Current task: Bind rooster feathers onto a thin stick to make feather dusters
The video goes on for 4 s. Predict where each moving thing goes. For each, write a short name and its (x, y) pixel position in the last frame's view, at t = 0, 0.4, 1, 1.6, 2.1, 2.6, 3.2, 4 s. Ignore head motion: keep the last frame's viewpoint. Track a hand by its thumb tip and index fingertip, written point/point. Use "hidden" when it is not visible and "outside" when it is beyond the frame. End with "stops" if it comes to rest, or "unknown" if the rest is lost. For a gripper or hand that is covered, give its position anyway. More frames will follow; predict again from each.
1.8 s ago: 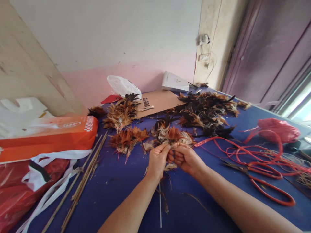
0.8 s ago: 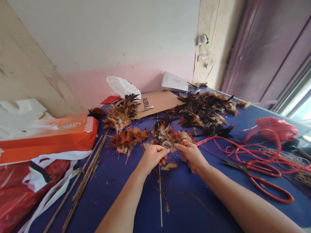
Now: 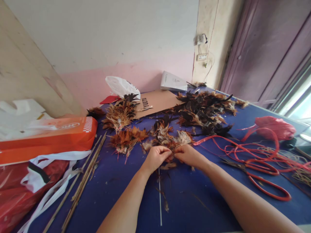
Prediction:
reddish-brown feather bunch: (171, 154) (171, 153) (170, 153) (170, 153) (170, 153) (171, 152) (172, 149) (173, 145)
left hand: (173, 152)/(173, 154) (175, 158)/(175, 155) (172, 152)/(172, 154) (172, 154)/(171, 154) (171, 155)/(168, 153) (173, 156)/(172, 153) (169, 149)/(172, 148) (171, 151)/(173, 153)
right hand: (176, 156)/(177, 161) (177, 155)/(176, 159) (176, 154)/(171, 152) (176, 154)/(171, 154) (175, 156)/(173, 158) (175, 152)/(169, 150) (173, 150)/(169, 150) (182, 145)/(179, 145)

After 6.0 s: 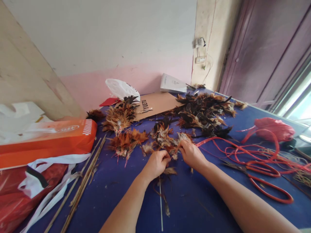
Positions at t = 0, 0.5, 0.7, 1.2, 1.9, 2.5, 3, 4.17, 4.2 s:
reddish-brown feather bunch: (173, 151) (173, 152) (171, 143) (174, 142) (142, 136) (132, 139) (134, 140) stops
left hand: (170, 159)/(170, 163) (174, 153)/(175, 162) (173, 152)/(173, 154) (175, 155)/(175, 152) (148, 142)/(149, 142) (134, 144)/(133, 141) (159, 145)/(163, 144) (175, 157)/(177, 151) (175, 157)/(177, 152)
right hand: (181, 148)/(179, 149) (177, 148)/(176, 150) (176, 148)/(175, 149) (173, 149)/(172, 147) (176, 143)/(176, 143) (190, 133)/(189, 132) (190, 140)/(192, 144) (183, 152)/(182, 154) (183, 152)/(182, 154)

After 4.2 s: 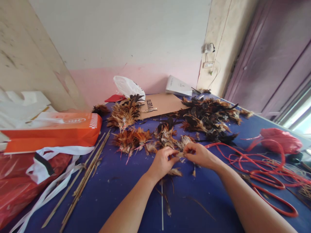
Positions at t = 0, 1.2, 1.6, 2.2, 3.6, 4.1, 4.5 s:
tan and brown feather bunch: (179, 154) (177, 148) (169, 145) (168, 144) (167, 143) (168, 142) (177, 138)
left hand: (180, 159)/(181, 154) (178, 153)/(178, 154) (173, 149)/(172, 149) (172, 148)/(172, 149) (171, 148)/(171, 149) (172, 149)/(173, 149) (182, 144)/(182, 144)
right hand: (187, 154)/(186, 156) (178, 149)/(180, 153) (193, 138)/(192, 142) (187, 145)/(193, 149) (183, 139)/(190, 142) (187, 139)/(191, 144) (192, 136)/(197, 140)

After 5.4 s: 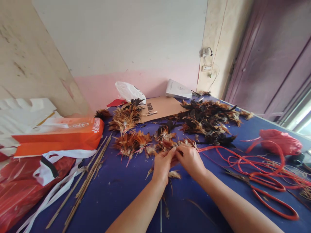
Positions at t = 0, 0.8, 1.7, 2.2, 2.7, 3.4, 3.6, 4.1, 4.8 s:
tan and brown feather bunch: (173, 148) (170, 148) (168, 147) (168, 145) (166, 143) (168, 145) (168, 146) (167, 143) (162, 139)
single tan feather: (174, 175) (174, 175) (174, 175) (174, 175) (174, 175) (166, 177) stops
left hand: (176, 149)/(177, 152) (173, 152)/(174, 155) (166, 150)/(167, 151) (171, 151)/(171, 152) (168, 150)/(168, 150) (173, 152)/(174, 152) (176, 155)/(177, 156) (171, 151)/(173, 153) (165, 147)/(166, 148)
right hand: (177, 151)/(177, 156) (175, 154)/(173, 154) (179, 148)/(181, 153) (175, 150)/(173, 152) (176, 149)/(173, 148) (174, 149)/(173, 151) (173, 150)/(174, 152) (174, 151)/(173, 142) (173, 158)/(172, 147)

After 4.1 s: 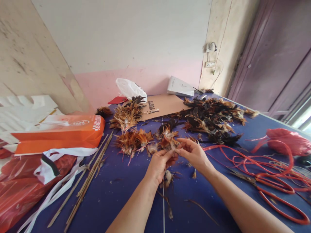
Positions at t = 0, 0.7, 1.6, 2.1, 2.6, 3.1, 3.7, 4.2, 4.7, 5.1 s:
tan and brown feather bunch: (170, 142) (165, 138) (162, 141) (170, 146) (169, 146) (169, 145) (165, 142) (162, 139) (171, 143) (171, 144)
left hand: (175, 151)/(176, 153) (168, 146)/(169, 147) (165, 146)/(166, 146) (175, 152)/(176, 154) (170, 151)/(172, 151) (176, 152)/(176, 152) (169, 148)/(168, 149) (165, 147)/(165, 148) (176, 152)/(177, 152) (174, 151)/(175, 154)
right hand: (177, 150)/(176, 141) (177, 157)/(175, 146) (177, 155)/(177, 158) (186, 141)/(187, 143) (176, 151)/(175, 152) (176, 151)/(176, 151) (176, 151)/(176, 153) (177, 171)/(174, 172) (178, 150)/(177, 152) (180, 149)/(179, 151)

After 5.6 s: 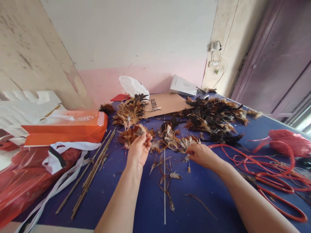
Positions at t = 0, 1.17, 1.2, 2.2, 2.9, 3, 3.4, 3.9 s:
tan and brown feather bunch: (138, 131) (158, 142) (157, 142) (161, 145) (162, 145) (164, 145) (178, 137) (185, 136)
pale fluffy feather tuft: (190, 142) (190, 142) (190, 142) (186, 141) (188, 140) (191, 141) (197, 143) (201, 141)
left hand: (146, 134)/(146, 133) (163, 149)/(164, 149) (163, 149)/(164, 148) (167, 152)/(168, 151) (168, 152)/(169, 152) (170, 153)/(170, 152) (184, 142)/(185, 142) (191, 140)/(190, 140)
right hand: (191, 155)/(187, 155) (179, 162)/(177, 162) (182, 158)/(180, 159) (192, 144)/(191, 143) (191, 145)/(190, 147) (192, 143)/(191, 146) (195, 142)/(195, 143) (199, 140)/(199, 142)

